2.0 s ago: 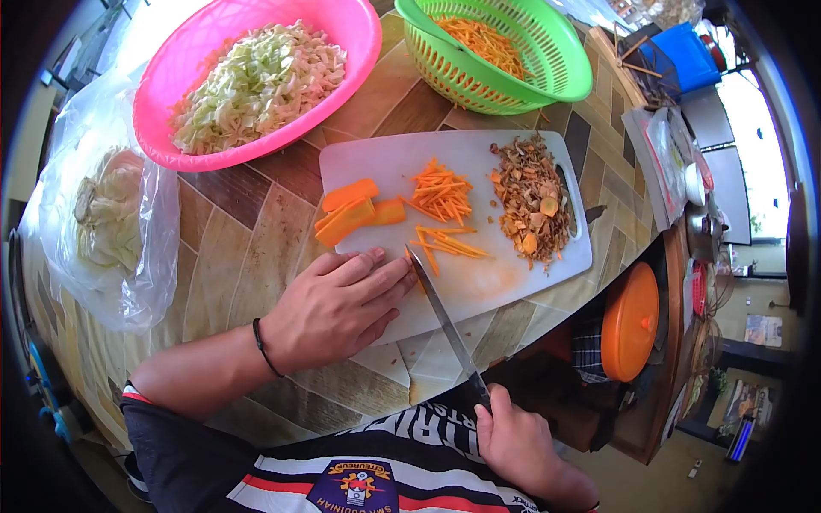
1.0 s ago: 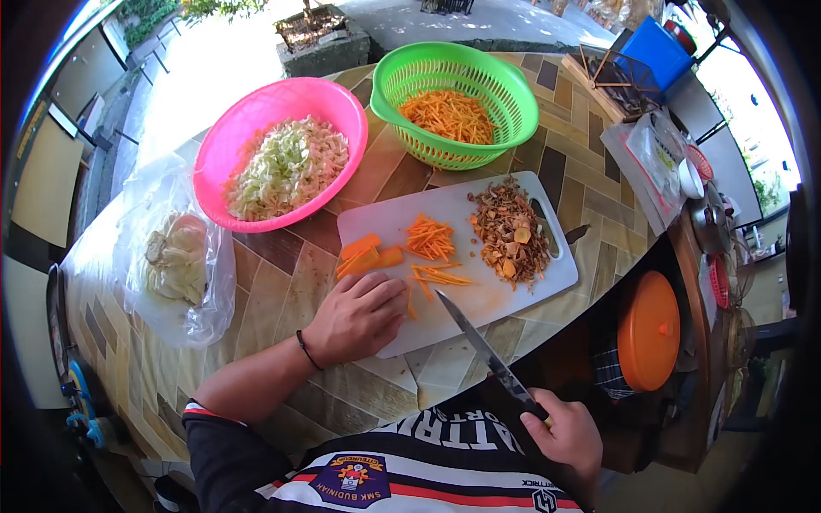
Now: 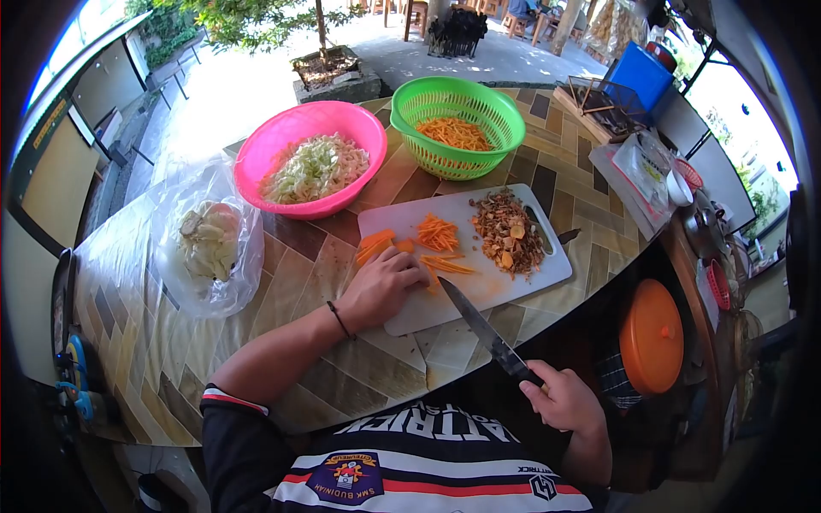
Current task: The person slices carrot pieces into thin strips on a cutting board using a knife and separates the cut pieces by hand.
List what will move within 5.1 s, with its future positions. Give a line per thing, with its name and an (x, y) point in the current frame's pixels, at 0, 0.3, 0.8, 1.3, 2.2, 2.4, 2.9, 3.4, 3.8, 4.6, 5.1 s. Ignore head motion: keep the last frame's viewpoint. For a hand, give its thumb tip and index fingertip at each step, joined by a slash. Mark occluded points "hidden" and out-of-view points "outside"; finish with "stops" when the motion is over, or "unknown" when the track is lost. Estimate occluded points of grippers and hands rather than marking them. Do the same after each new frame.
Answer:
kitchen knife with wooden handle: (495, 342) (493, 346) (491, 342) (502, 334) (522, 266) (521, 269) (511, 274) (500, 266) (488, 278) (458, 252) (469, 249)
thin carrot strip: (430, 285) (421, 285) (384, 291) (421, 292) hidden hidden hidden hidden hidden hidden hidden
left hand: (415, 287)/(424, 284) (405, 289)/(416, 286) (364, 288)/(380, 285) (411, 297)/(415, 289) (428, 247)/(431, 236) (436, 247)/(443, 232) (416, 274)/(423, 267) (412, 287)/(416, 276) (419, 293)/(418, 285) (464, 300)/(465, 300) (454, 297)/(454, 293)
right hand: (521, 388)/(523, 372) (518, 379)/(515, 367) (519, 375)/(514, 368) (527, 375)/(520, 374) (553, 297)/(524, 297) (555, 301)/(525, 300) (549, 325)/(528, 317) (532, 322)/(508, 303) (521, 344)/(515, 307) (512, 329)/(527, 323) (539, 345)/(548, 348)

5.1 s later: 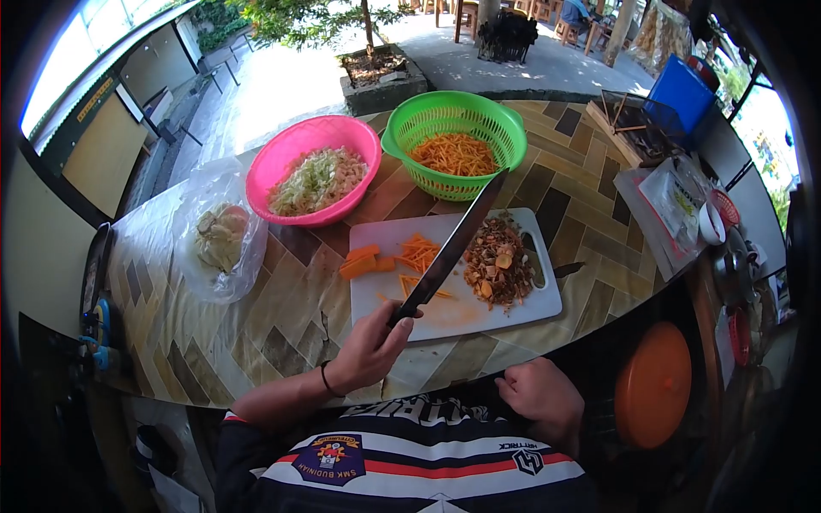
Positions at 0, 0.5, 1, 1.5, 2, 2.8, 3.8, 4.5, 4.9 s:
kitchen knife with wooden handle: (434, 277) (370, 264) (347, 273) (353, 283) (342, 279) (352, 315) (348, 315) (354, 313) (421, 289)
thin carrot strip: (384, 299) (384, 299) (384, 299) (393, 294) (397, 289) (395, 293) (395, 289) stops
left hand: (407, 321)/(415, 317) (356, 304)/(378, 312) (319, 309)/(340, 321) (328, 308)/(347, 321) (319, 310)/(333, 318) (324, 351)/(337, 356) (320, 348)/(331, 353) (330, 350)/(336, 350) (390, 367)/(394, 304)
right hand: (497, 383)/(509, 387) (454, 358)/(458, 344) (397, 314)/(407, 309) (400, 305)/(412, 307) (393, 311)/(402, 309) (393, 312)/(402, 282) (397, 307)/(402, 277) (414, 309)/(422, 290) (389, 342)/(404, 336)

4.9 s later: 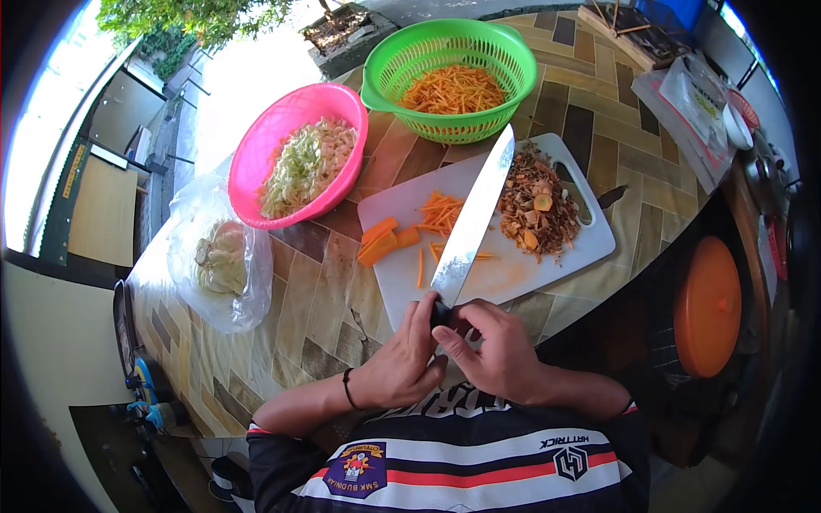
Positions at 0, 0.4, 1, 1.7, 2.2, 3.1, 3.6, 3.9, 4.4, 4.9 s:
kitchen knife with wooden handle: (455, 263) (495, 246) (504, 313) (496, 315) (498, 303) (537, 274) (536, 270) (536, 270) (538, 275) (523, 275)
thin carrot strip: (419, 267) (419, 267) (425, 287) (424, 286) (428, 284) (462, 251) (461, 249) (465, 249) (475, 237) (475, 237)
thin carrot strip: (439, 263) (439, 263) (439, 263) (439, 263) (439, 263) (439, 263) (439, 263) (439, 263) (438, 271) (425, 300)
left hand: (440, 358)/(428, 287) (413, 290)/(408, 276) (393, 290)/(405, 281) (417, 329)/(416, 290) (410, 308)/(414, 278) (437, 260)/(438, 251) (428, 272)/(434, 262) (441, 254)/(449, 243) (434, 276)/(435, 267) (401, 297)/(410, 283)
right hand: (433, 340)/(448, 323) (493, 318)/(496, 306) (541, 359)/(548, 337) (537, 351)/(535, 325) (542, 341)/(541, 318) (566, 327)/(564, 312) (560, 318)/(555, 312) stops

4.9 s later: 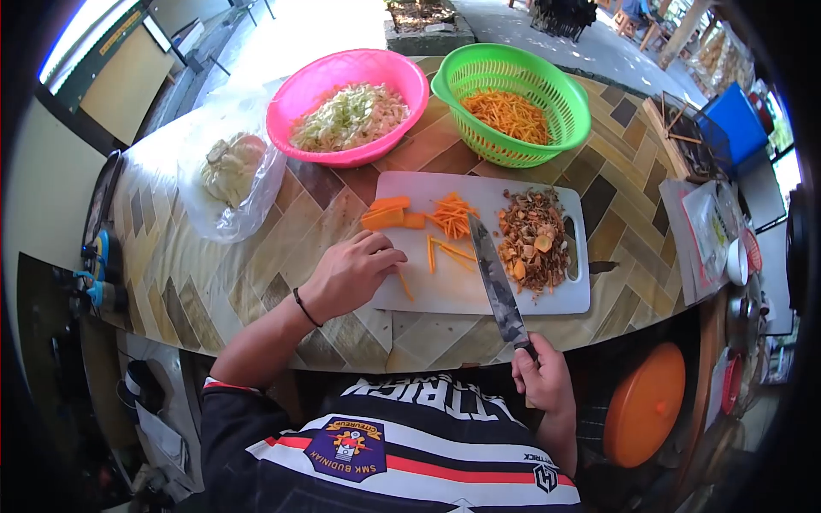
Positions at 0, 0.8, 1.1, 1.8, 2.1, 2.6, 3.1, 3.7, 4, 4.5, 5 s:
kitchen knife with wooden handle: (502, 299) (480, 321) (450, 335) (448, 342) (446, 341) (443, 342) (434, 327) (454, 351) (461, 344) (463, 344) (453, 342)
left hand: (388, 271)/(402, 261) (374, 295)/(397, 280) (377, 307)/(407, 284) (375, 307)/(406, 281) (373, 308)/(406, 281) (375, 308)/(407, 282) (375, 313)/(406, 283) (378, 308)/(402, 284) (379, 303)/(404, 283) stops
right hand: (516, 352)/(511, 343) (497, 373)/(503, 354) (476, 391)/(482, 366) (467, 400)/(475, 377) (464, 400)/(474, 375) (456, 399)/(471, 393) (442, 381)/(462, 384) (477, 411)/(496, 412) (485, 398)/(501, 398) (488, 400)/(504, 400) (475, 394)/(492, 396)

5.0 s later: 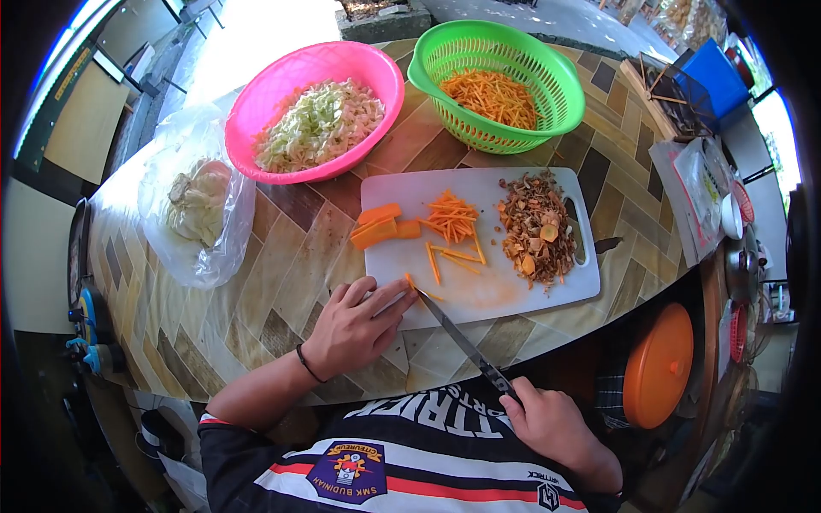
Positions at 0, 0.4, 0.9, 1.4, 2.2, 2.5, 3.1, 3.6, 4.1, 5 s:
kitchen knife with wooden handle: (471, 351) (460, 343) (464, 346) (493, 328) (502, 334) (505, 334) (503, 335) (512, 336) (564, 286) (485, 320)
thin carrot strip: (412, 283) (412, 285) (413, 290) (416, 297) (450, 295) hidden hidden hidden hidden hidden
thin carrot strip: hidden hidden hidden hidden hidden hidden (442, 275) (443, 279) (420, 294) (420, 290)
left hand: (385, 323)/(414, 297) (387, 324)/(414, 296) (389, 324)/(410, 295) (392, 300)/(406, 289) (427, 304)/(431, 296) (433, 289)/(435, 280) (446, 261)/(450, 254) (451, 255)/(451, 249) (402, 286)/(402, 279) (419, 344)/(418, 298)
right hand: (502, 401)/(519, 399) (488, 399)/(506, 396) (491, 400)/(509, 398) (517, 375)/(529, 365) (527, 364)/(543, 349) (527, 365)/(544, 350) (530, 365)/(544, 345) (540, 367)/(550, 346) (565, 339)/(562, 331) (514, 364)/(522, 361)

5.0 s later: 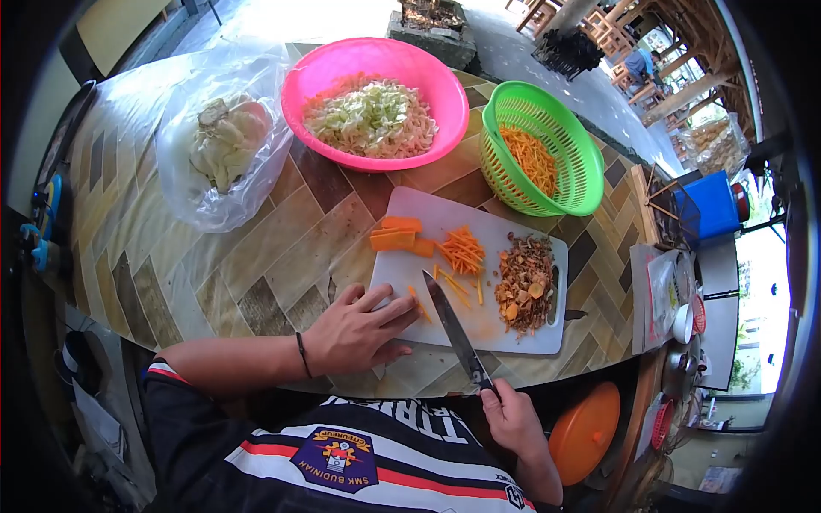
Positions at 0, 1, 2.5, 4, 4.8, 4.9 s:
kitchen knife with wooden handle: (463, 349) (458, 353) (471, 366) (505, 367) stops
left hand: (403, 354)/(416, 313) (397, 348)/(419, 305) (395, 344)/(416, 302) (459, 262)/(465, 256) (443, 272)/(450, 266) (435, 277)/(442, 272)
right hand: (481, 393)/(485, 392) (482, 396)/(494, 391) (496, 410)/(517, 414) (520, 402)/(544, 396) (514, 404)/(534, 405) (514, 405)/(535, 405)

